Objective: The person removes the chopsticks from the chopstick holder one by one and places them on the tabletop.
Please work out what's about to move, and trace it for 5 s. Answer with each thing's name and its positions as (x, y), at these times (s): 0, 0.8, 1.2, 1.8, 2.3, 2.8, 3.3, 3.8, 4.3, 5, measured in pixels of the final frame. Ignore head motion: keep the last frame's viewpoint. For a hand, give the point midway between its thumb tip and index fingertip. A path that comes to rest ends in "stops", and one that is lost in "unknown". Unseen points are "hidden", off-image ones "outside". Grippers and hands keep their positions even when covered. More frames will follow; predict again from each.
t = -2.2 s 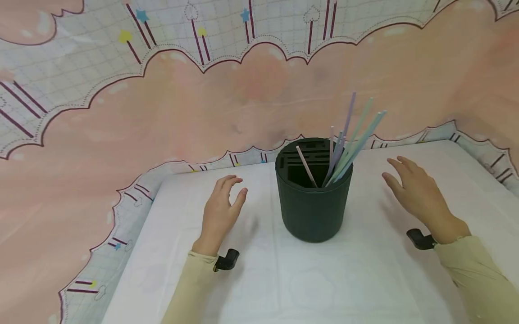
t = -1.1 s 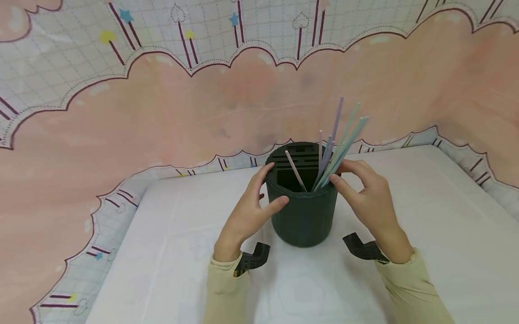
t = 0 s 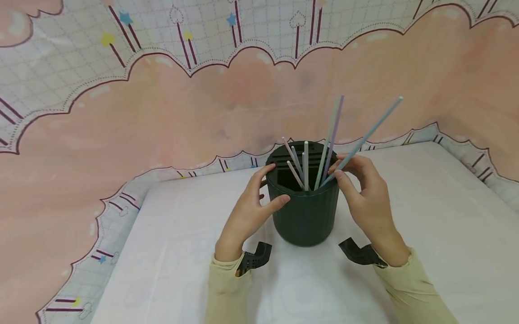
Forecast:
blue chopstick: (362, 142) (417, 137) (402, 135) (367, 184) (374, 194) (372, 201) stops
right hand: (332, 165) (391, 144) (381, 148) (359, 178) (367, 199) (367, 206) (361, 181) (352, 157) (331, 158) (315, 173)

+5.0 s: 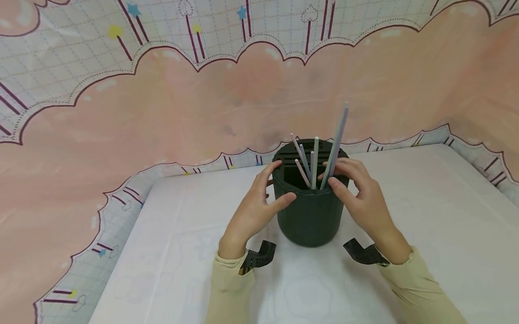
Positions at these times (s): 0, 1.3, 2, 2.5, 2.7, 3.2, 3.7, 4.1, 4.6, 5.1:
purple chopstick: (338, 144) (423, 141) (436, 138) (398, 144) (386, 148) (366, 175) (369, 192) (373, 199) (377, 202) (377, 203)
right hand: (321, 175) (368, 153) (412, 138) (378, 148) (368, 155) (355, 177) (359, 190) (361, 197) (365, 201) (362, 193)

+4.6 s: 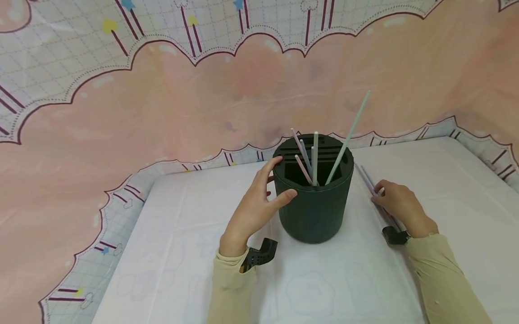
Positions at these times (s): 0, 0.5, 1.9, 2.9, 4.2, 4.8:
mint green chopstick: (348, 138) (348, 138) (348, 138) (327, 151) (396, 133) (441, 131)
right hand: (368, 197) (366, 189) (335, 155) (316, 185) (351, 158) (407, 139)

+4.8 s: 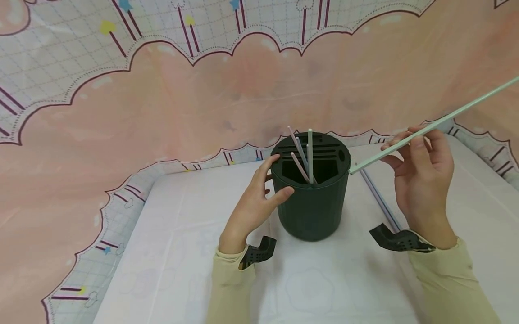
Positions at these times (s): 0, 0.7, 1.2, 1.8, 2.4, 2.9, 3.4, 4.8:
mint green chopstick: (435, 124) (397, 138) (386, 161) (385, 187) (388, 199) (381, 196) stops
pink chopstick: (300, 167) (300, 167) (300, 167) (300, 167) (300, 167) (300, 167) (300, 167) (315, 167)
right hand: (404, 135) (381, 147) (378, 164) (381, 188) (380, 189) (361, 157) (346, 152) (310, 178)

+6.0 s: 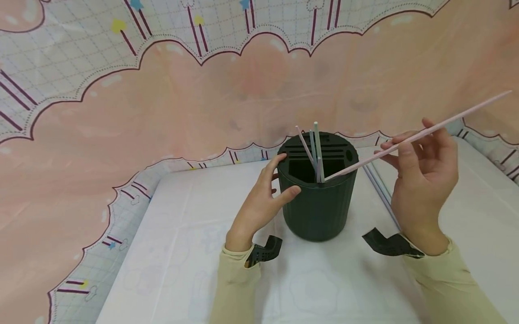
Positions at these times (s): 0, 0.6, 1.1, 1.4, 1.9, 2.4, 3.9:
pink chopstick: (418, 136) (442, 140) (392, 153) (377, 178) (377, 199) (375, 208) (373, 209)
right hand: (406, 132) (467, 119) (386, 138) (368, 160) (364, 175) (362, 190) (359, 153)

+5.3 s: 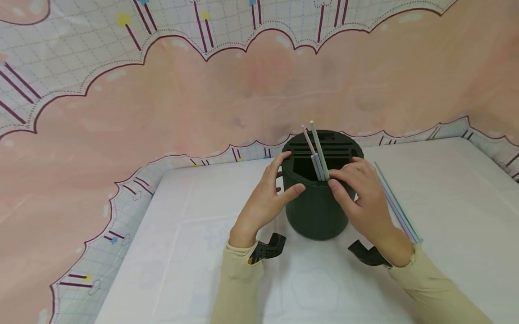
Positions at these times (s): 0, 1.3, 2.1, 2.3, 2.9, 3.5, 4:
mint green chopstick: (320, 150) (425, 132) (442, 112) (425, 122) (391, 167) (402, 183) (402, 193)
right hand: (324, 179) (385, 144) (405, 132) (399, 140) (383, 165) (394, 180) (395, 190)

